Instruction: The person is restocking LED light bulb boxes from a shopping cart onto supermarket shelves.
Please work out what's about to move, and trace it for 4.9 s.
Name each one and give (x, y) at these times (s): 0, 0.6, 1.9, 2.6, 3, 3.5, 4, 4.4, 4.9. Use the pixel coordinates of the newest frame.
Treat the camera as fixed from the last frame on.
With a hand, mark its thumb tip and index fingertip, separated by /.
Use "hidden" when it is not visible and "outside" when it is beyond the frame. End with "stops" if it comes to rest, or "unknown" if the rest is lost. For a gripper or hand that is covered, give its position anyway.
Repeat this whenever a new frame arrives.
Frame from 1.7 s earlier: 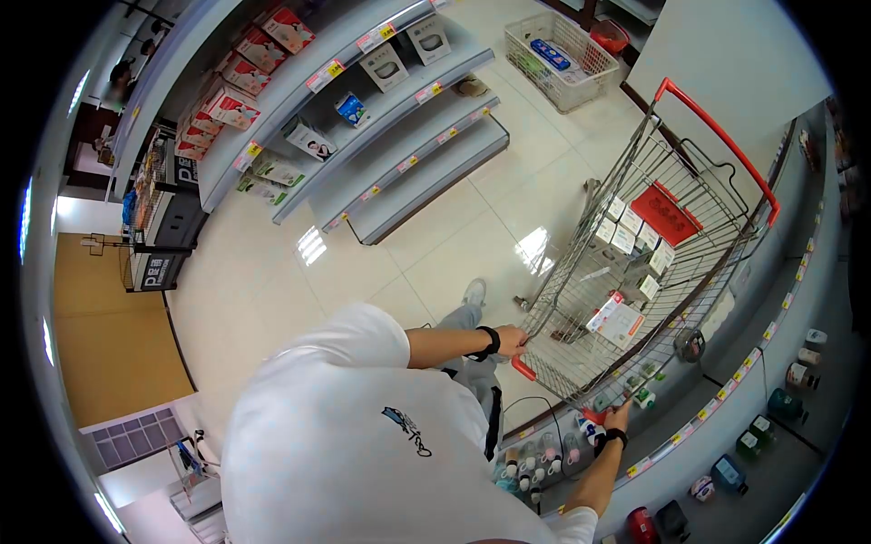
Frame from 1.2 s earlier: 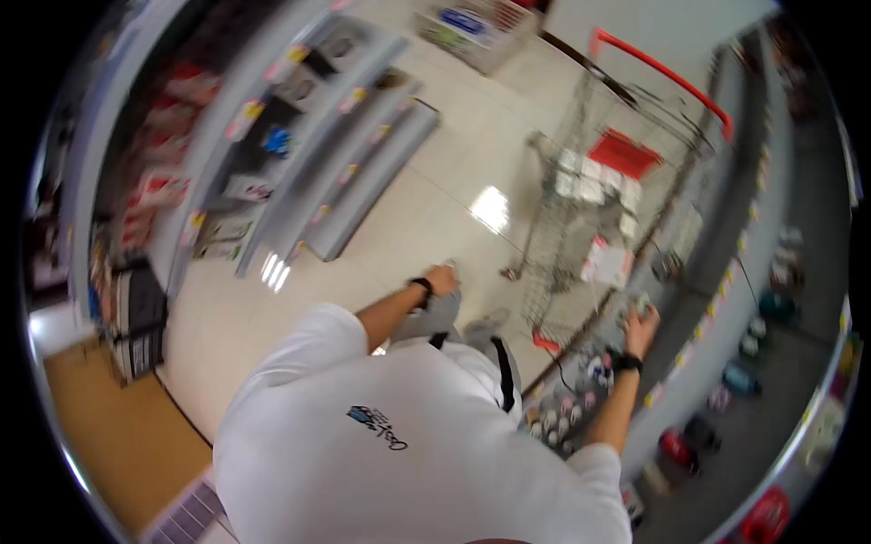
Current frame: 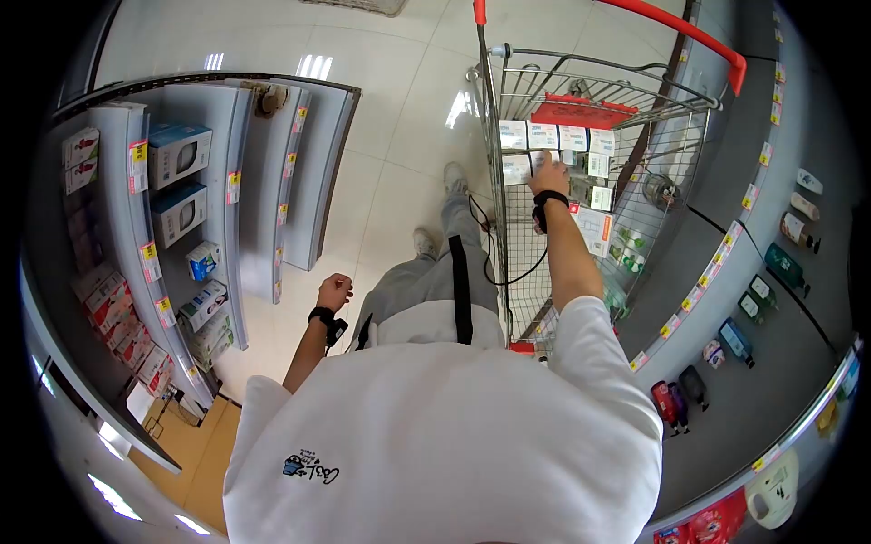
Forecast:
blue and white LED bulb box: (543, 162) (535, 156) (225, 371) (246, 377) (253, 378) (273, 319) (250, 296) stops
left hand: (348, 276)/(348, 278) (355, 252)/(355, 253) (251, 371)/(217, 364) (263, 396)/(224, 392) (268, 390)/(242, 385) (280, 324)/(263, 319) (251, 303)/(237, 301) (247, 299)/(234, 298) (280, 302)/(261, 297)
right hand: (530, 171)/(544, 148) (533, 174)/(555, 152) (229, 369)/(214, 346) (248, 374)/(248, 344) (251, 382)/(250, 354) (341, 303)/(350, 283) (369, 288)/(375, 274) (371, 282)/(376, 268) (381, 287)/(387, 271)

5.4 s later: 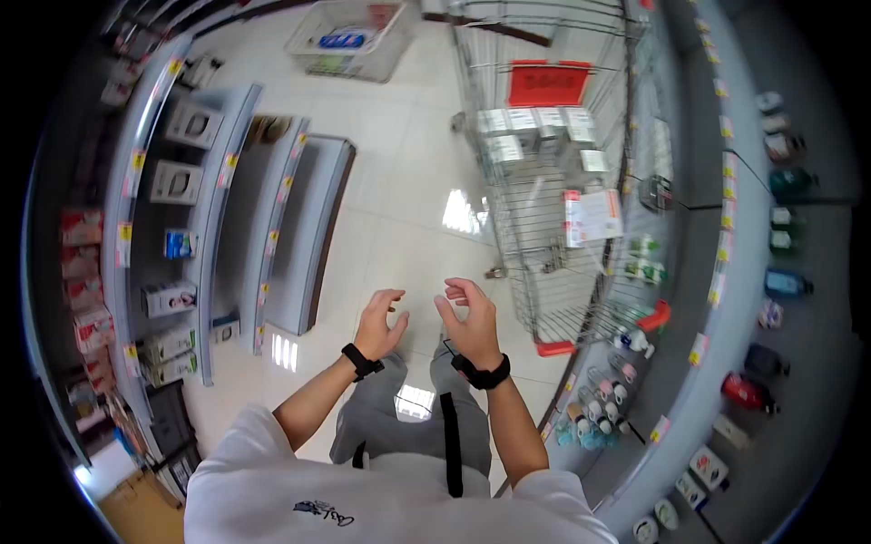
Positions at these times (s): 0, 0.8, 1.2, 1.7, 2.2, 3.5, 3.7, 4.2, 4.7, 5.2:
blue and white LED bulb box: (505, 150) (505, 150) (496, 156) (549, 141) (361, 266) (233, 308) stops
left hand: (404, 311)/(401, 290) (484, 151)/(484, 153) (382, 184)/(384, 184) (428, 166)/(424, 154) (334, 310)/(317, 267) (227, 316)/(213, 306) (225, 314)/(212, 305) (232, 319)/(213, 312) (344, 335)/(329, 313) (510, 211)/(500, 178)
right hand: (440, 296)/(450, 278) (544, 149)/(557, 152) (488, 153)/(513, 130) (548, 122)/(587, 100) (323, 298)/(338, 232) (364, 340)/(370, 322) (371, 338)/(376, 321) (373, 343)/(378, 326) (399, 318)/(410, 294) (557, 259)/(580, 237)

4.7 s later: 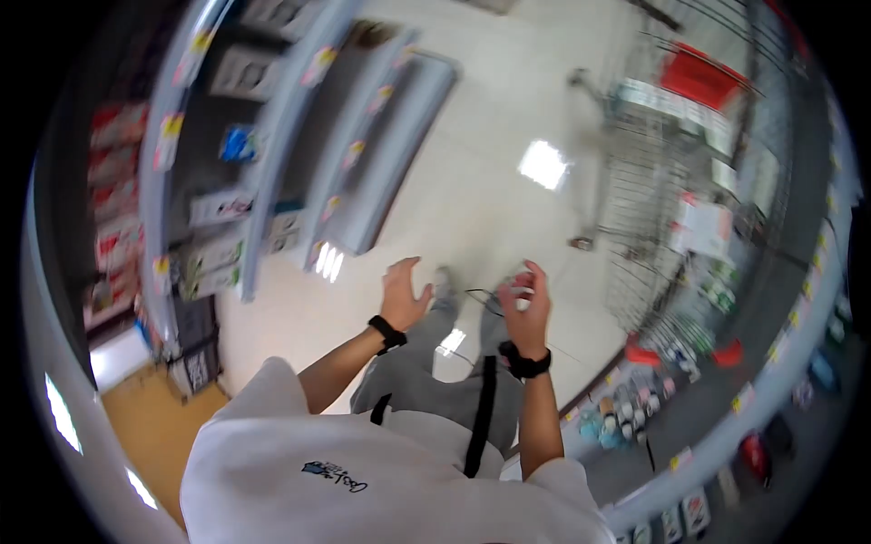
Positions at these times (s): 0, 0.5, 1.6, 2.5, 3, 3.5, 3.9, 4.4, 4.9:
blue and white LED bulb box: (636, 94) (636, 94) (638, 90) (751, 262) (417, 396) (252, 405) (221, 400) (231, 330) (244, 242)
left hand: (428, 282)/(417, 254) (684, 218)/(683, 177) (681, 131)/(681, 119) (640, 237)/(637, 201) (414, 404)/(384, 352) (281, 415)/(261, 389) (251, 404)/(233, 388) (250, 337)/(237, 326) (261, 247)/(251, 241)
right hand: (506, 283)/(526, 259) (708, 287)/(730, 271) (631, 100)/(649, 87) (752, 286)/(788, 265) (426, 402)/(451, 369) (255, 411)/(245, 387) (231, 407)/(214, 387) (264, 375)/(250, 354) (326, 365)/(322, 345)

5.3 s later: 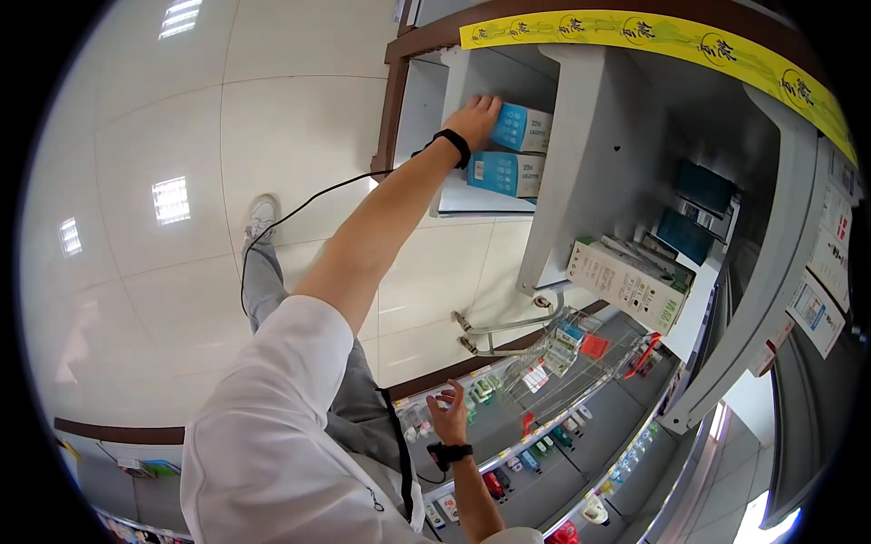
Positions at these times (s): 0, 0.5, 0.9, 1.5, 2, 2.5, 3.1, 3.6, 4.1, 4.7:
left hand: (485, 129)/(496, 97) (429, 159)/(428, 110) (181, 302)/(158, 277) (316, 358)/(296, 317) (498, 401)/(502, 384) (523, 316)/(521, 303) (544, 308)/(538, 302) (592, 344)/(588, 340) (579, 353)/(575, 349) (569, 362)/(565, 358)
right hand: (428, 396)/(449, 378) (427, 390)/(447, 373) (429, 385)/(453, 369) (499, 438)/(518, 434) (491, 446)/(497, 445) (565, 451)/(566, 451) (591, 391)/(589, 394) (583, 344)/(581, 346) (575, 336)/(578, 339) (580, 335)/(580, 340)

